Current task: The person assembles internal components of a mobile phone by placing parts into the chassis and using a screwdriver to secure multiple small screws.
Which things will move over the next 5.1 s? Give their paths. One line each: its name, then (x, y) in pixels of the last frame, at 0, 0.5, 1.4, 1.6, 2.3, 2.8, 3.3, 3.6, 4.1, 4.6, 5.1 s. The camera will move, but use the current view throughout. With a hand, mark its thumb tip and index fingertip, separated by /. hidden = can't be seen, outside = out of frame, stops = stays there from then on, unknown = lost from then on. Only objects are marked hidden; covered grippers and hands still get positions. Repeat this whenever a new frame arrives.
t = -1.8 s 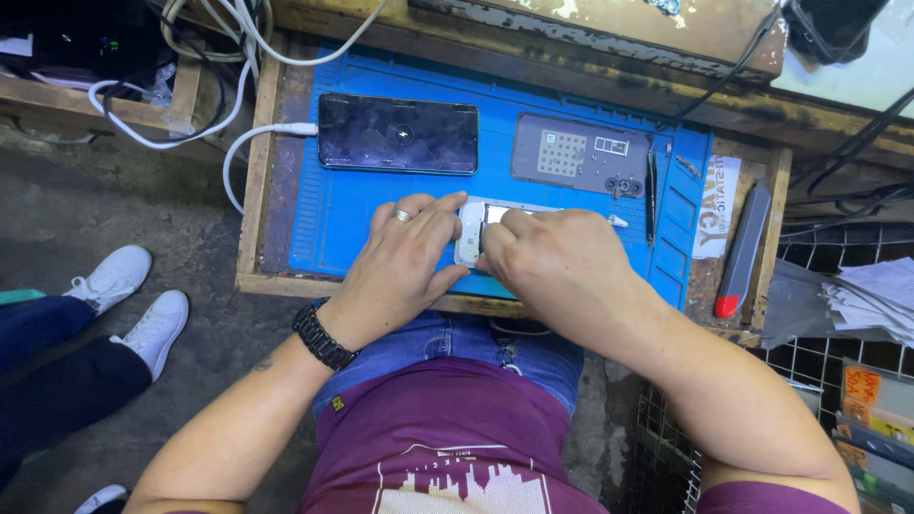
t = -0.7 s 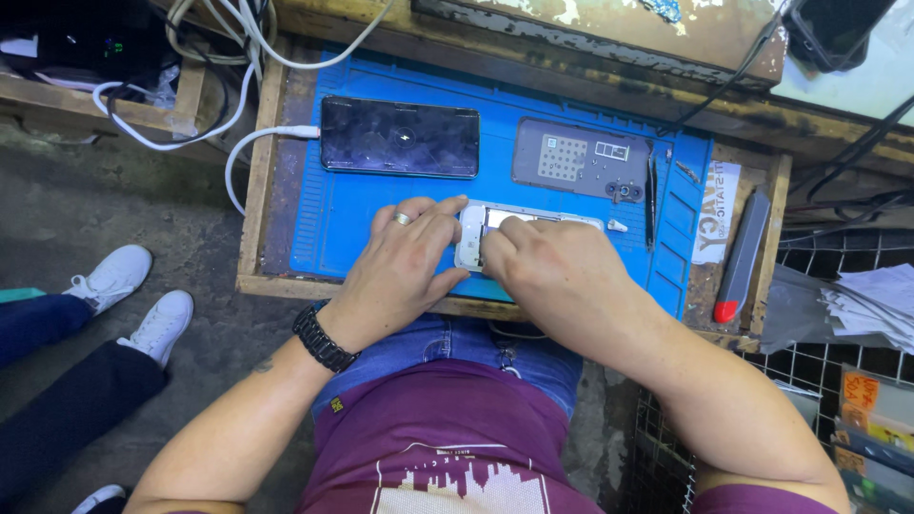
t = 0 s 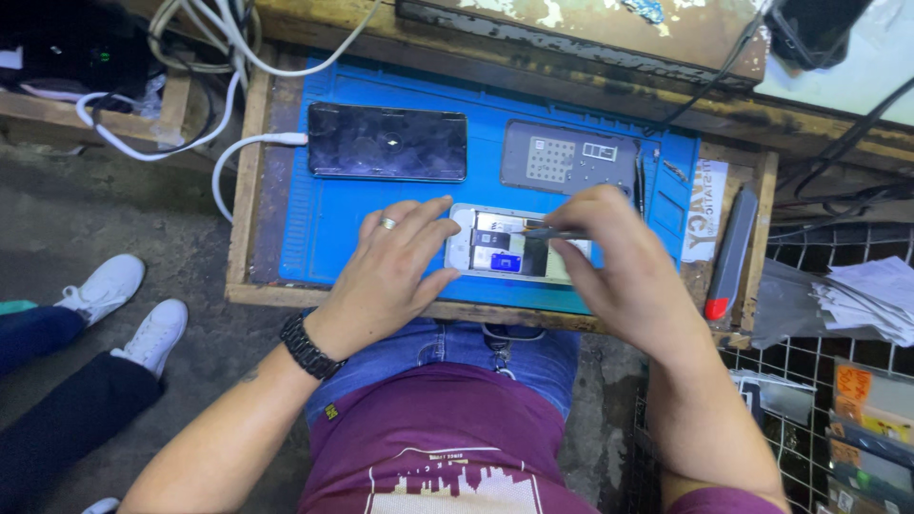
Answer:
silver precision screwdriver: (554, 233) (675, 271) (678, 259) (611, 241) (545, 243) (528, 232) (488, 255) (483, 260) hidden hidden hidden
tiny screw: hidden hidden hidden (484, 218) (470, 253) (466, 256) hidden hidden hidden hidden hidden
left hand: (452, 277)/(455, 227) (546, 175)/(540, 181) (521, 178)/(516, 171) (484, 218)/(476, 204) (462, 252)/(455, 235) (461, 262)/(457, 254) (433, 278)/(458, 245) (433, 283)/(455, 248) (453, 283)/(463, 208) (455, 275)/(457, 199) (456, 272)/(451, 194)
right hand: (558, 250)/(563, 226) (650, 278)/(716, 264) (648, 261)/(736, 253) (585, 253)/(676, 232) (521, 258)/(605, 220) (505, 253)/(574, 203) (476, 267)/(507, 238) (474, 271)/(497, 246) (459, 277)/(488, 273) (456, 279)/(479, 273) (462, 278)/(478, 270)

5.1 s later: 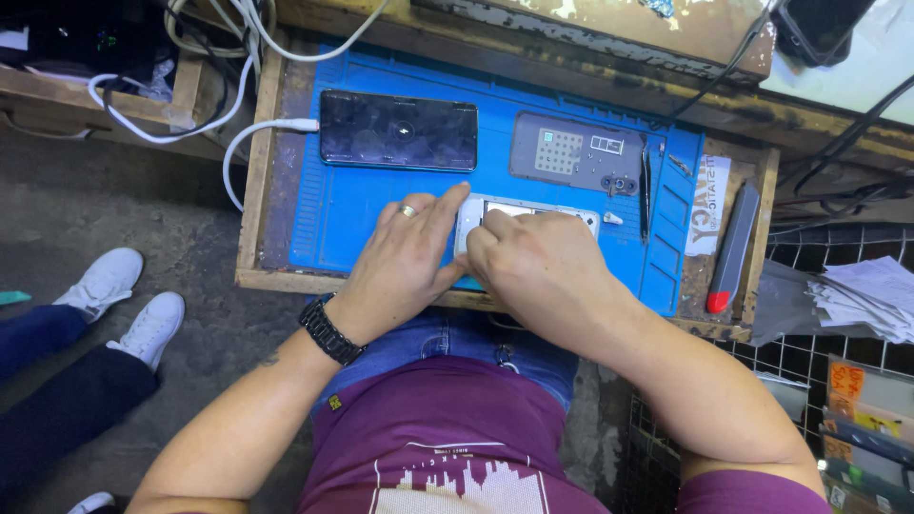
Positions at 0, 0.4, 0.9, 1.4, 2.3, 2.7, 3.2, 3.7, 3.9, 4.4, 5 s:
silver precision screwdriver: hidden hidden hidden hidden (678, 273) (677, 273) (678, 275) (678, 272) (678, 272) (673, 257) (601, 254)
left hand: (464, 263)/(461, 185) (459, 264)/(458, 185) (466, 267)/(459, 185) (463, 264)/(462, 184) (482, 267)/(501, 187) (552, 159)/(547, 162) (561, 153)/(548, 158) (560, 164)/(549, 169) (564, 160)/(549, 165) (515, 203)/(522, 217) (495, 222)/(507, 238)
right hand: (472, 268)/(489, 260) (480, 271)/(479, 261) (474, 267)/(488, 255) (487, 276)/(484, 264) (648, 277)/(722, 261) (645, 278)/(718, 264) (646, 277)/(719, 265) (646, 275)/(720, 263) (647, 277)/(722, 265) (632, 259)/(738, 253) (562, 258)/(665, 244)

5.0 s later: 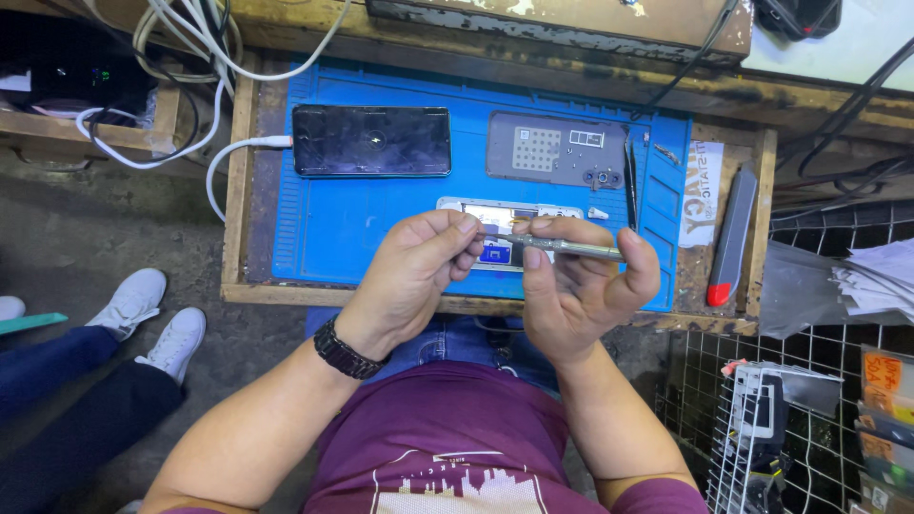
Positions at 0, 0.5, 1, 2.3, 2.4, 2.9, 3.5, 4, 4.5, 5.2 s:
silver precision screwdriver: (563, 247) (542, 246) (478, 218) hidden hidden hidden hidden hidden (540, 195) (662, 275)
tiny screw: (480, 234) (473, 233) (456, 229) hidden hidden hidden hidden hidden hidden hidden
left hand: (464, 221)/(478, 236) (460, 222)/(476, 233) (431, 248)/(453, 229) (442, 272)/(434, 192) (444, 271)/(435, 192) (443, 271)/(435, 193) (442, 274)/(431, 194) (442, 273)/(434, 193) (441, 275)/(435, 194) (535, 165)/(529, 169)
right hand: (530, 253)/(621, 233) (513, 251)/(596, 234) (468, 231)/(484, 181) (442, 235)/(462, 216) (447, 232)/(476, 223) (455, 234)/(474, 228) (458, 239)/(462, 222) (457, 232)/(469, 220) (548, 211)/(548, 187) (634, 281)/(706, 260)

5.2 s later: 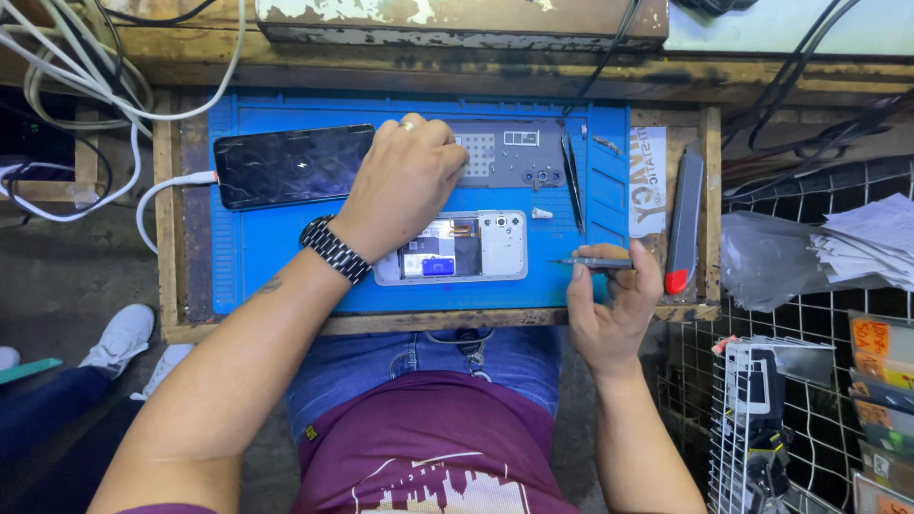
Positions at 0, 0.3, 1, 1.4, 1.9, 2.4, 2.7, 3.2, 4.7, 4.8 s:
silver precision screwdriver: (598, 263) (601, 263) (590, 250) (578, 249) (568, 237) (536, 198) (517, 200) (488, 203) hidden hidden
tiny screw: hidden hidden (496, 244) (489, 250) (487, 239) (490, 211) hidden hidden hidden hidden
left hand: (456, 168)/(451, 172) (463, 156)/(456, 164) (479, 234)/(492, 254) (481, 238)/(488, 255) (481, 227)/(488, 245) (455, 226)/(481, 211) (449, 235)/(483, 209) (450, 236)/(471, 202) (449, 285)/(451, 200) (450, 285)/(450, 202)
right hand: (576, 270)/(634, 243) (578, 270)/(640, 248) (563, 256)/(667, 238) (550, 258)/(648, 236) (540, 247)/(628, 224) (512, 210)/(563, 168) (503, 210)/(539, 169) (497, 217)/(494, 187) (483, 222)/(505, 201) (484, 221)/(504, 204)

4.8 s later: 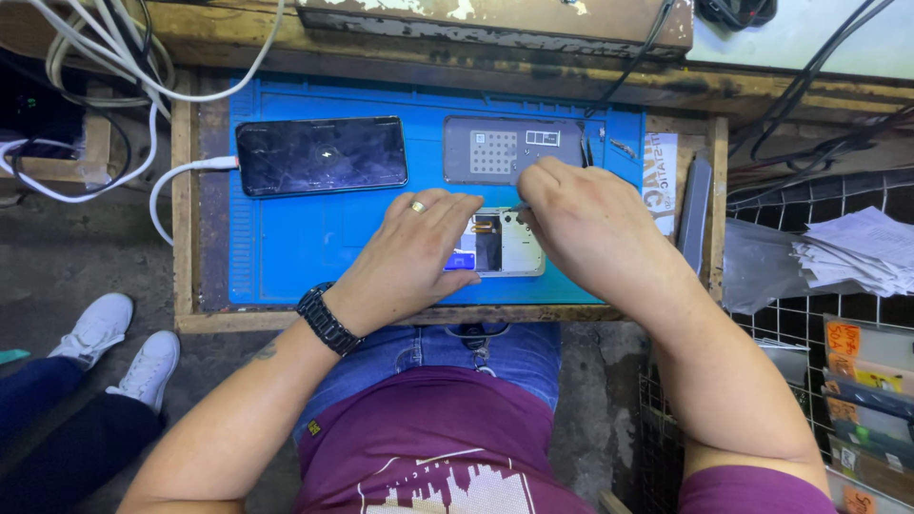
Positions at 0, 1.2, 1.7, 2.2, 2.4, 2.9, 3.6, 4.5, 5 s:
silver precision screwdriver: hidden hidden (518, 213) (548, 205) (564, 201) (599, 193) (604, 252) (619, 240) (601, 246)
tiny screw: hidden hidden hidden hidden hidden hidden hidden (511, 231) (520, 252)
left hand: (473, 280)/(478, 198) (470, 283)/(474, 204) (473, 280)/(478, 198) (468, 279)/(472, 201) (470, 278)/(475, 196) (463, 246)/(467, 197) (517, 164)/(504, 170) (508, 232)/(497, 222) (514, 253)/(504, 236)
right hand: (515, 219)/(537, 203) (514, 213)/(542, 205) (512, 211)/(535, 201) (515, 208)/(537, 200) (511, 208)/(533, 200) (589, 204)/(604, 183) (585, 260)/(635, 231) (595, 248)/(671, 227) (585, 253)/(665, 227)

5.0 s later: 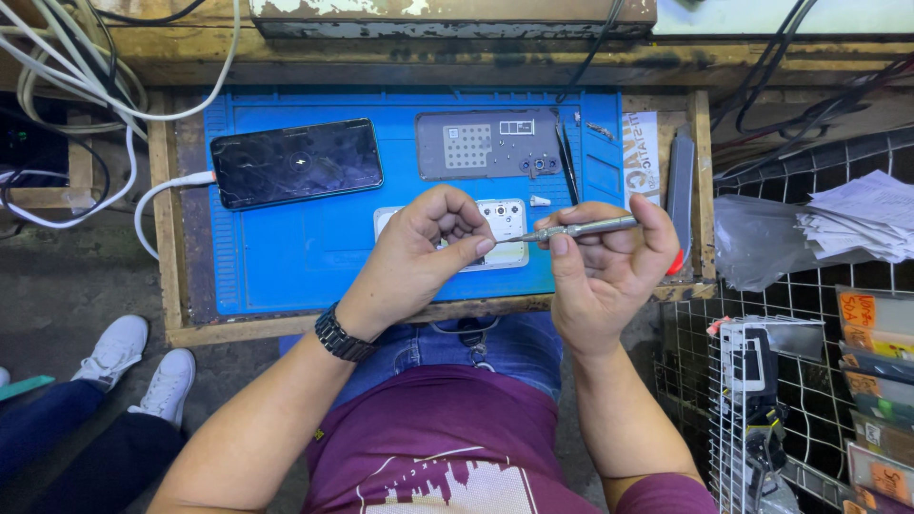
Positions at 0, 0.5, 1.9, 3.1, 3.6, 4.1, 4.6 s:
silver precision screwdriver: (576, 230) (554, 229) (490, 236) hidden (518, 225) (605, 242) (627, 230)
left hand: (490, 244)/(479, 228) (488, 251)/(485, 244) (432, 285)/(422, 209) (432, 285)/(420, 209) (435, 262)/(432, 206) (490, 159)/(484, 168) (500, 197)/(487, 192)
right hand: (560, 239)/(637, 206) (534, 245)/(594, 200) (491, 251)/(509, 233) (484, 239)/(513, 235) (528, 242)/(532, 225) (587, 250)/(637, 215) (605, 242)/(680, 215)

